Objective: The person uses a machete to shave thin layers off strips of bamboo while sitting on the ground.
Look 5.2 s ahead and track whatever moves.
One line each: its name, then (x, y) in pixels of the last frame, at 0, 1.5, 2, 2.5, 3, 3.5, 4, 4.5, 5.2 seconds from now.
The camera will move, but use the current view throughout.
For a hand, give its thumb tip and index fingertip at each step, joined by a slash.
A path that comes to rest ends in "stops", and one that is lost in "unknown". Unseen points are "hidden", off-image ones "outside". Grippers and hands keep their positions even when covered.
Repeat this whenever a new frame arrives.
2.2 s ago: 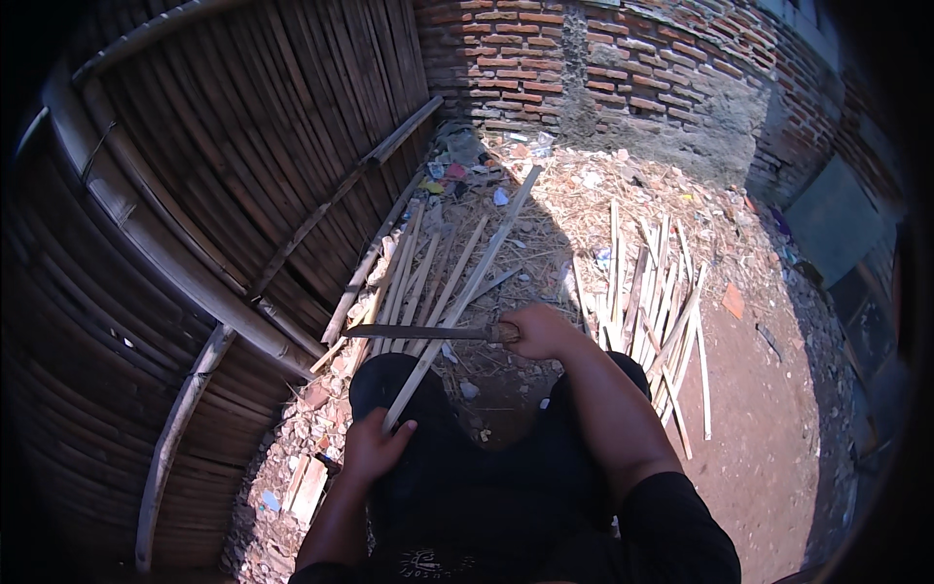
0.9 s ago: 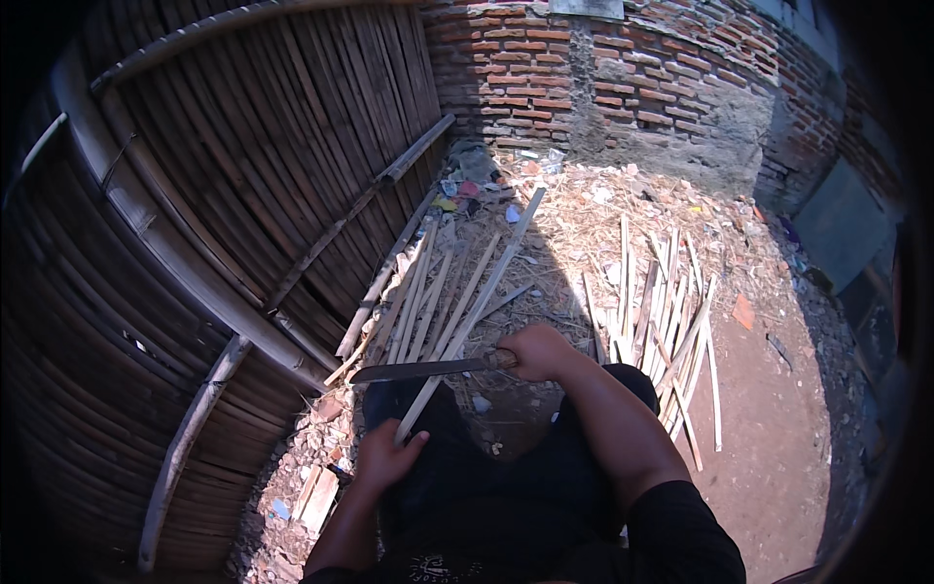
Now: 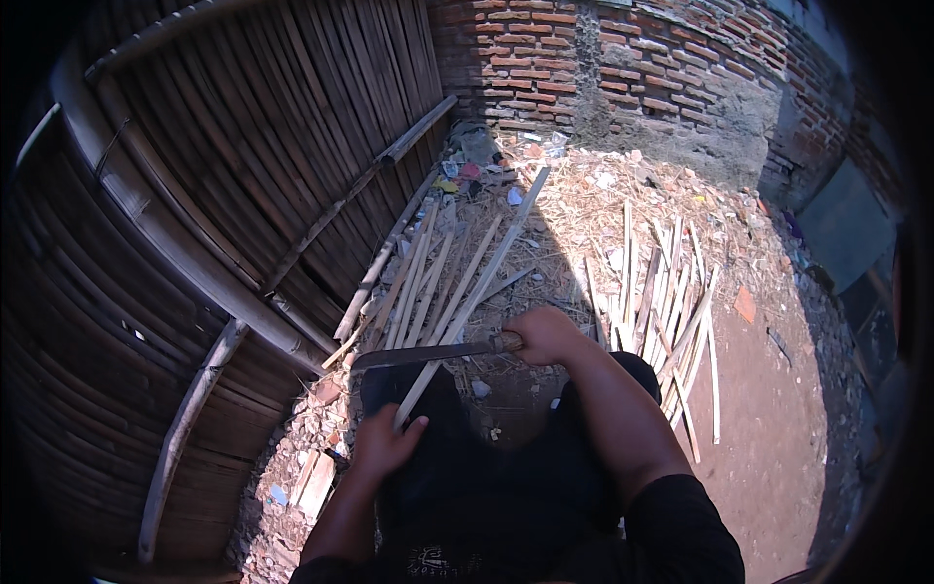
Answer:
machete with wooden handle: (441, 352) (503, 245) (446, 336) (440, 335) (490, 250) (471, 251) (451, 274) (429, 332) (470, 266)
narrow bamboo strip: (476, 295) (474, 292) (477, 297) (466, 293) (472, 293) (434, 289) (445, 298) (442, 291) (457, 287)
left hand: (424, 421)/(401, 422) (418, 423)/(400, 430) (418, 425)/(400, 428) (419, 421)/(400, 426) (417, 422)/(400, 426) (347, 424)/(334, 429) (359, 430)/(345, 438) (356, 430)/(345, 441) (381, 418)/(369, 419)
right hand: (516, 353)/(512, 337) (554, 294)/(557, 277) (529, 334)/(522, 321) (523, 342)/(517, 325) (546, 305)/(550, 292) (537, 301)/(540, 290) (523, 311)/(529, 296) (518, 328)/(515, 314) (541, 308)/(542, 292)

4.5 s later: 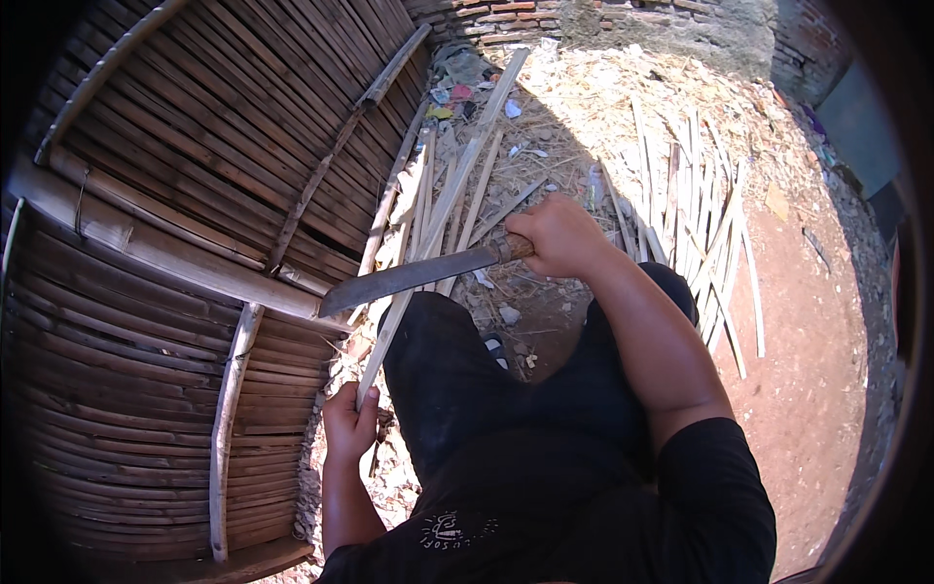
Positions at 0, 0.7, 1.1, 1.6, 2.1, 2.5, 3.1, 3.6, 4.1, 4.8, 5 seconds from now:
machete with wooden handle: (428, 270) (459, 189) (437, 268) (437, 254) (441, 264) (436, 250) (453, 192) (452, 204) (451, 216) (436, 284) (445, 237)
narrow bamboo strip: (438, 222) (454, 214) (479, 224) (477, 198) (464, 199) (480, 203) (466, 202) (458, 198) (470, 204) (464, 195) (456, 195)
left hand: (374, 387)/(368, 400) (399, 369)/(389, 372) (424, 373)/(412, 375) (446, 358)/(423, 359) (449, 357)/(423, 359) (450, 361)/(423, 361) (449, 363)/(420, 359) (438, 366)/(407, 358) (436, 357)/(412, 351) stops
right hand: (525, 248)/(519, 233) (548, 221)/(546, 203) (528, 255)/(522, 240) (525, 258)/(524, 243) (530, 269)/(526, 254) (524, 256)/(518, 240) (525, 234)/(530, 223) unknown

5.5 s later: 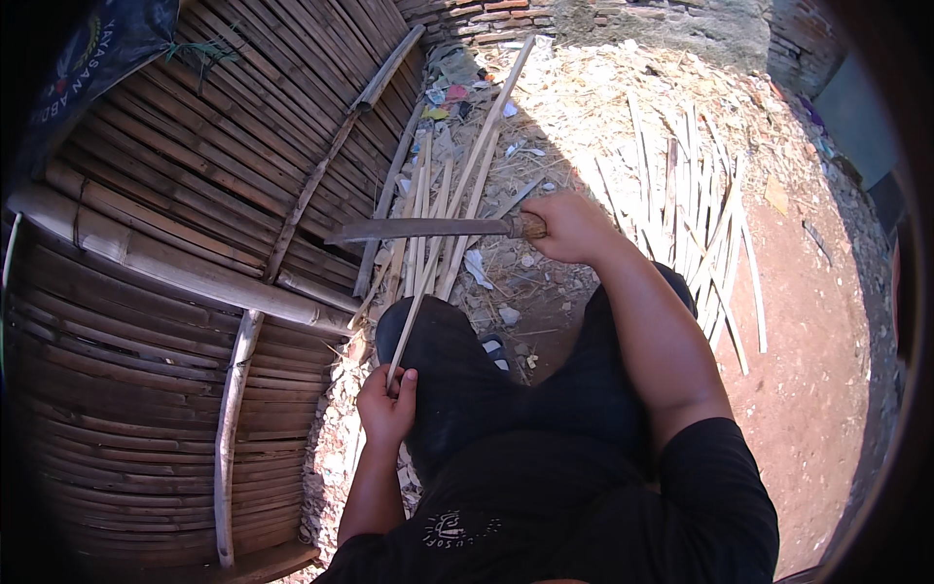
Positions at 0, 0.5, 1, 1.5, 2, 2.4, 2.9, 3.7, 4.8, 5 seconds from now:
machete with wooden handle: (436, 228) (473, 136) (466, 170) (492, 133) (482, 146) (429, 297) (427, 292) (436, 250) (446, 241) (444, 254)
narrow bamboo strip: (452, 209) (440, 238) (421, 234) (447, 255) (463, 225) (461, 207) (476, 212) (478, 217) (464, 201) (476, 209)
left hand: (412, 372)/(399, 375) (385, 397)/(372, 407) (377, 402)/(368, 414) (385, 414)/(373, 424) (420, 390)/(405, 401) (438, 365)/(421, 374) (447, 367)/(427, 373) (458, 368)/(431, 370) (449, 365)/(428, 371) (449, 371)/(428, 376)
right hand: (533, 238)/(528, 222) (541, 197)/(549, 190) (547, 209)/(549, 196) (557, 193)/(564, 183) (549, 205)/(554, 192) (517, 273)/(516, 257) (516, 271)/(508, 256) (520, 267)/(522, 248) (534, 244)/(532, 226) (532, 244)/(531, 227)

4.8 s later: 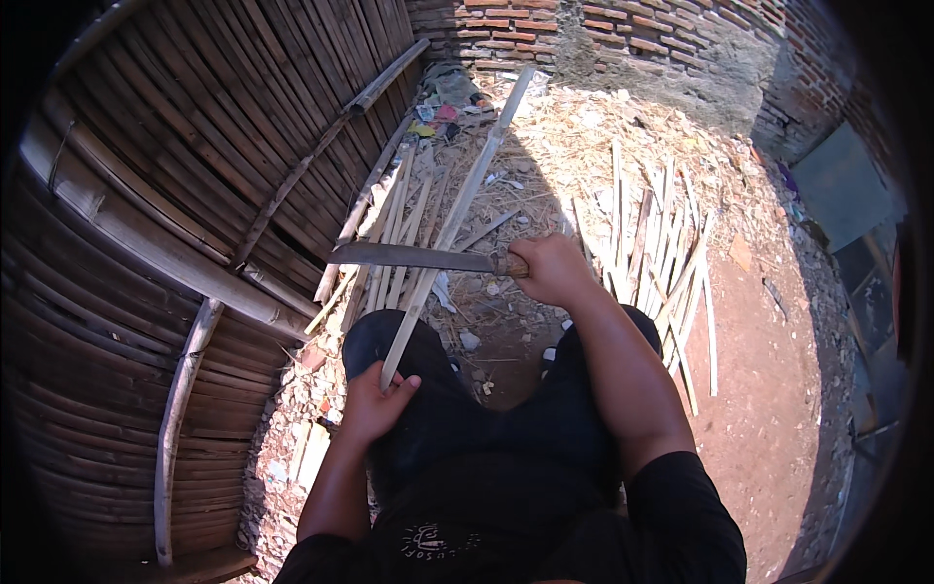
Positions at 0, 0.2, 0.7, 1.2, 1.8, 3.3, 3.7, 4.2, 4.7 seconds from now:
machete with wooden handle: (430, 258) (427, 271) (423, 284) (446, 230) (476, 188) (408, 309) (442, 221) (466, 194) (415, 267)
narrow bamboo strip: (455, 222) (465, 231) (474, 246) (444, 255) (425, 264) (428, 254) (438, 236) stops
left hand: (418, 382)/(396, 386) (417, 388)/(395, 390) (404, 398)/(379, 400) (366, 416)/(347, 419) (361, 419)/(342, 424) (376, 404)/(348, 400) (386, 399)/(356, 391) (385, 400)/(354, 392) (393, 403)/(363, 395)
right hand: (517, 274)/(517, 256) (515, 274)/(517, 257) (519, 278)/(516, 263) (533, 255)/(535, 242) (544, 244)/(545, 230) (501, 298)/(496, 280) (516, 265)/(523, 252) (529, 257)/(532, 243) (499, 285)/(501, 271)

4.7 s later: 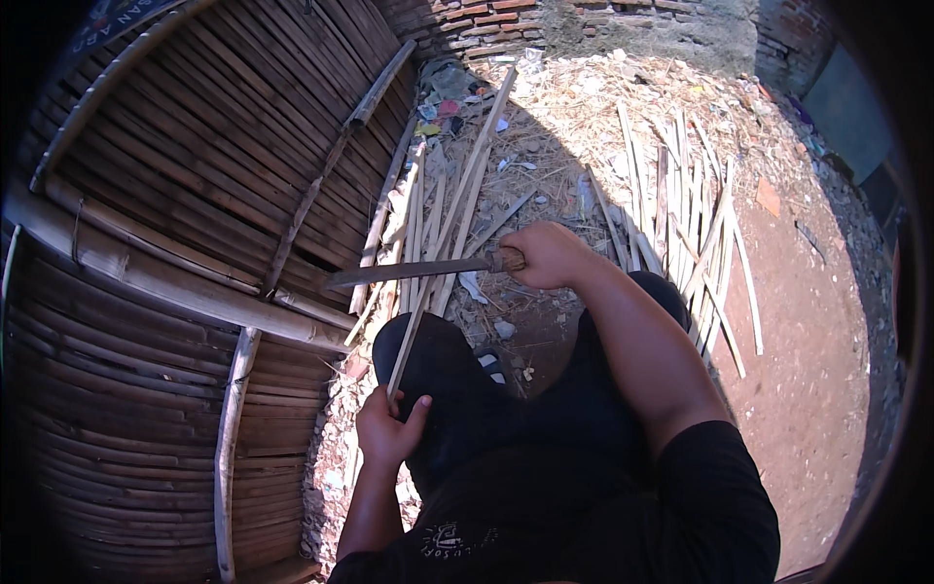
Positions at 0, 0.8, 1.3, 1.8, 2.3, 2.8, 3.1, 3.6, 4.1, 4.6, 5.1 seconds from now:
machete with wooden handle: (426, 269) (462, 184) (460, 199) (428, 303) (426, 311) (502, 116) (513, 104) (703, 217) (681, 267) (662, 305) (664, 204)
narrow bamboo strip: (445, 237) (458, 252) (444, 265) (452, 267) (457, 263) (397, 238) (374, 250) (412, 238) stops
wide bamboo strip: hidden hidden hidden hidden hidden hidden hidden (672, 319) (672, 319) (672, 335) (678, 244)
left hand: (425, 402)/(397, 398) (421, 416)/(401, 419) (409, 427)/(390, 431) (420, 428)/(401, 432) (418, 429)/(401, 434) (367, 390)/(370, 403) (367, 276)/(353, 275) (410, 287)/(404, 288) (409, 292)/(403, 295) (406, 293)/(401, 298) (428, 285)/(420, 282)
right hand: (512, 273)/(512, 258) (537, 237)/(538, 221) (538, 237)/(539, 221) (515, 278)/(510, 261) (514, 277)/(511, 263) (554, 193)/(566, 184) (557, 183)/(572, 178) (688, 270)/(696, 278) (669, 350)/(680, 354) (679, 362)/(686, 355) (688, 271)/(694, 266)

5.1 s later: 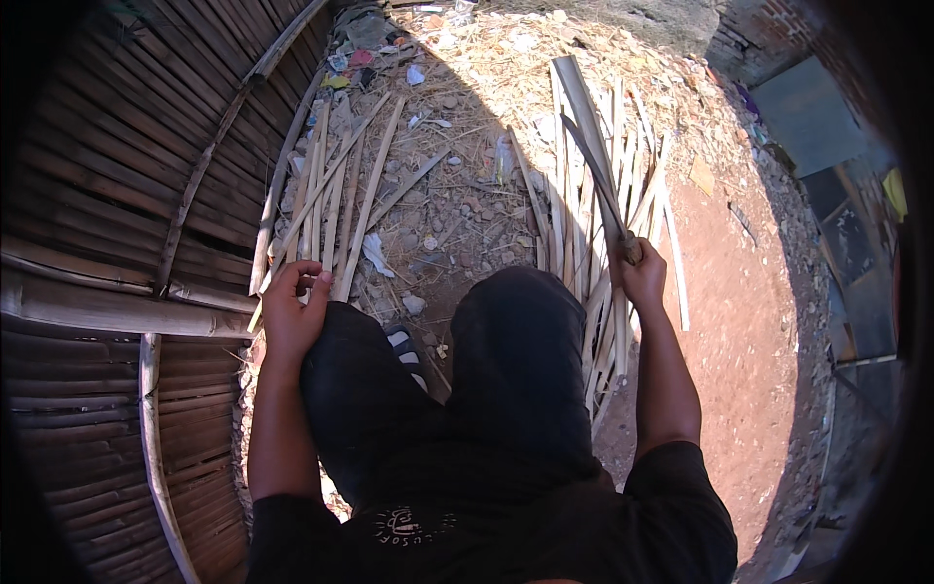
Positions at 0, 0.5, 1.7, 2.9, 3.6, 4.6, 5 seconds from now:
machete with wooden handle: (598, 178) outside (320, 251) (328, 271) (329, 260) (345, 199) (384, 107)
wide bamboo strip: (613, 226) (546, 47) (347, 160) (358, 164) (350, 163) (355, 155) (356, 153)
left hand: (326, 274)/(317, 270) (456, 210)/(416, 156) (330, 336)/(317, 334) (332, 334)/(316, 333) (329, 338)/(315, 335) stops
right hand: (619, 252)/(626, 246) (563, 17)/(581, 25) (430, 241)/(415, 219) (437, 238)/(422, 220) (438, 233)/(425, 212) (449, 202)/(450, 181) (461, 169)/(472, 153)

